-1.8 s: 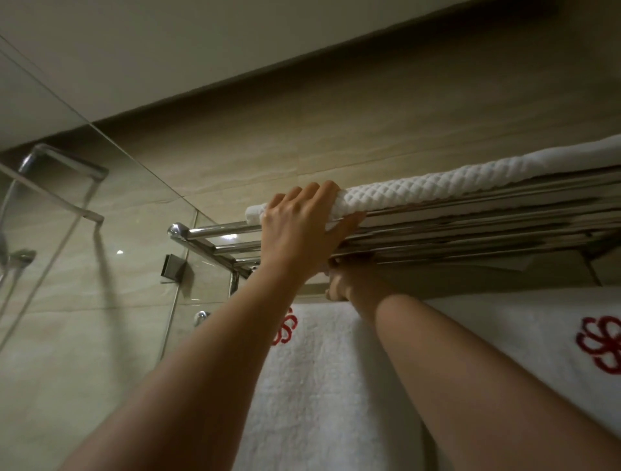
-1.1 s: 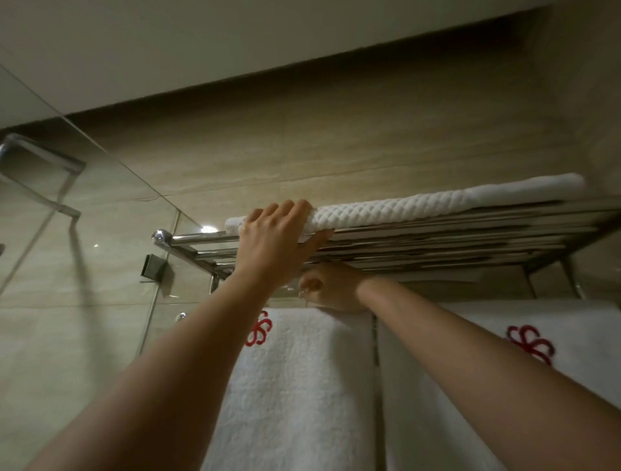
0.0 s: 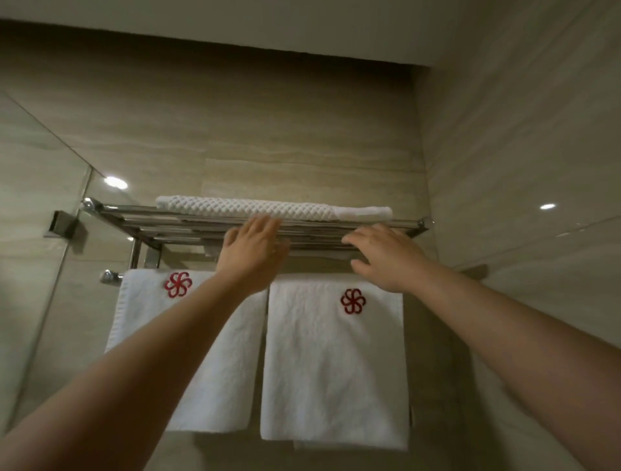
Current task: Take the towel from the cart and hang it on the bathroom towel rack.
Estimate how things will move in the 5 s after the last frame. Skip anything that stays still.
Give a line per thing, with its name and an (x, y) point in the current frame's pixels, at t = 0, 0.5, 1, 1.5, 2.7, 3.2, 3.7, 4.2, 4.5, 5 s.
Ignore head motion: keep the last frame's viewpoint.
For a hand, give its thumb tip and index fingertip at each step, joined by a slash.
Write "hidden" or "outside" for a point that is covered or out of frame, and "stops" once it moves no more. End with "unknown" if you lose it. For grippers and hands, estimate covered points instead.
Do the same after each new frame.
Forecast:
left hand: (290, 238)/(282, 212) outside unknown
right hand: (348, 256)/(338, 234) outside unknown

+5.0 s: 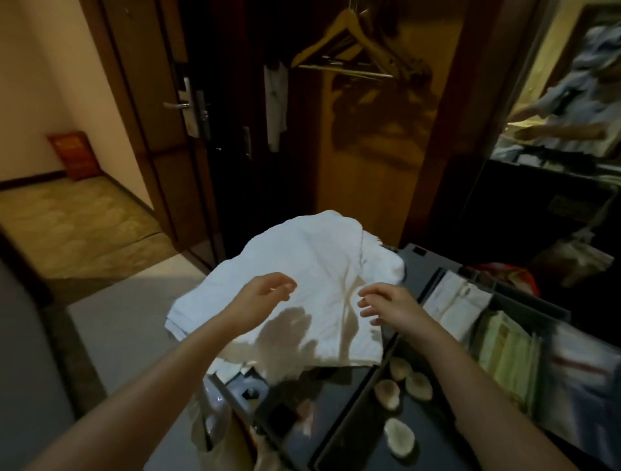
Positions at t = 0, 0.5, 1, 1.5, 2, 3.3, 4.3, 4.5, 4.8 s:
white quilted bath towel: (296, 282) (302, 297) (297, 296) (298, 296) (294, 293) (276, 178) (284, 180) (289, 174) (258, 189)
left hand: (289, 285)/(297, 287) (312, 255)/(317, 243) (316, 260)/(321, 244) (305, 247)/(308, 244) (263, 225)/(266, 237) (273, 156)/(279, 166) (242, 166)/(257, 171) (225, 164)/(251, 177) (198, 165)/(194, 171)
right hand: (368, 294)/(357, 297) (341, 264)/(344, 261) (353, 238)/(347, 230) (331, 243)/(339, 241) (316, 259)/(324, 250) (318, 166)/(294, 187) (318, 150)/(308, 158) (327, 143)/(318, 152) (325, 158)/(305, 162)

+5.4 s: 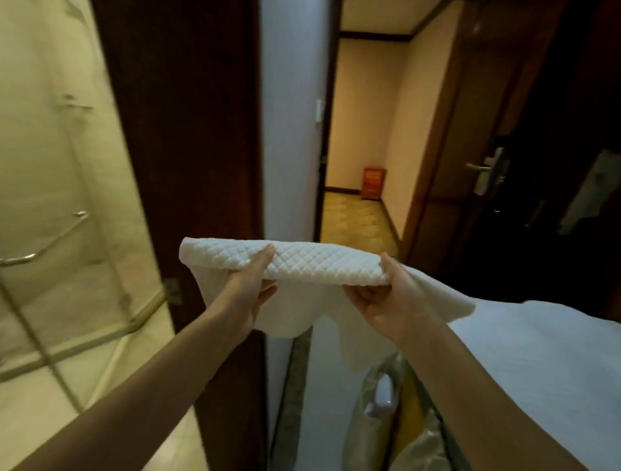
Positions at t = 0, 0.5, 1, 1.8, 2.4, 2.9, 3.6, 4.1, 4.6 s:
white quilted bath towel: (320, 282) (106, 295) outside (94, 181) (146, 157) (184, 135) (208, 107) (207, 69) (216, 31)
left hand: (276, 248)/(270, 249) (41, 264)/(61, 264) outside (65, 162)/(69, 166) (127, 140)/(130, 145) (169, 120)/(173, 126) (195, 96)/(199, 98) (192, 61)/(199, 62) (210, 47)/(208, 35)
right hand: (374, 252)/(361, 260) (153, 263)/(138, 271) (43, 230)/(38, 239) (123, 169)/(117, 171) (166, 149)/(161, 151) (205, 132)/(199, 134) (217, 105)/(218, 105) (212, 64)/(215, 60) (216, 28)/(221, 20)

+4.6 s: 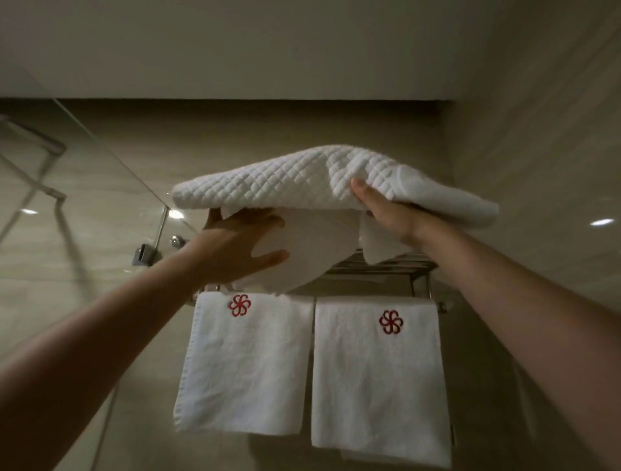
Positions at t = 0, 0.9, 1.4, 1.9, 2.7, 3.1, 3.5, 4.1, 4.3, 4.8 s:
white quilted bath towel: (325, 199) (322, 199) (318, 220) (320, 218) (316, 224) (321, 223) (318, 227) (327, 220) (328, 227) (316, 230)
left hand: (286, 255)/(277, 223) (296, 220)/(287, 193) (304, 240)/(286, 233) (304, 228)/(296, 194) (329, 231)/(321, 232) (340, 226)/(331, 224) (338, 231)/(323, 222) (321, 230)/(305, 215) (310, 226)/(301, 214) (307, 236)/(290, 220)
right hand: (351, 171)/(351, 168) (332, 210)/(354, 197) (332, 231)/(343, 222) (335, 212)/(343, 219) (330, 240)/(340, 233) (367, 240)/(377, 233) (392, 211)/(392, 229) (389, 222)/(392, 221) (394, 235)/(399, 242) (374, 209)/(377, 223)

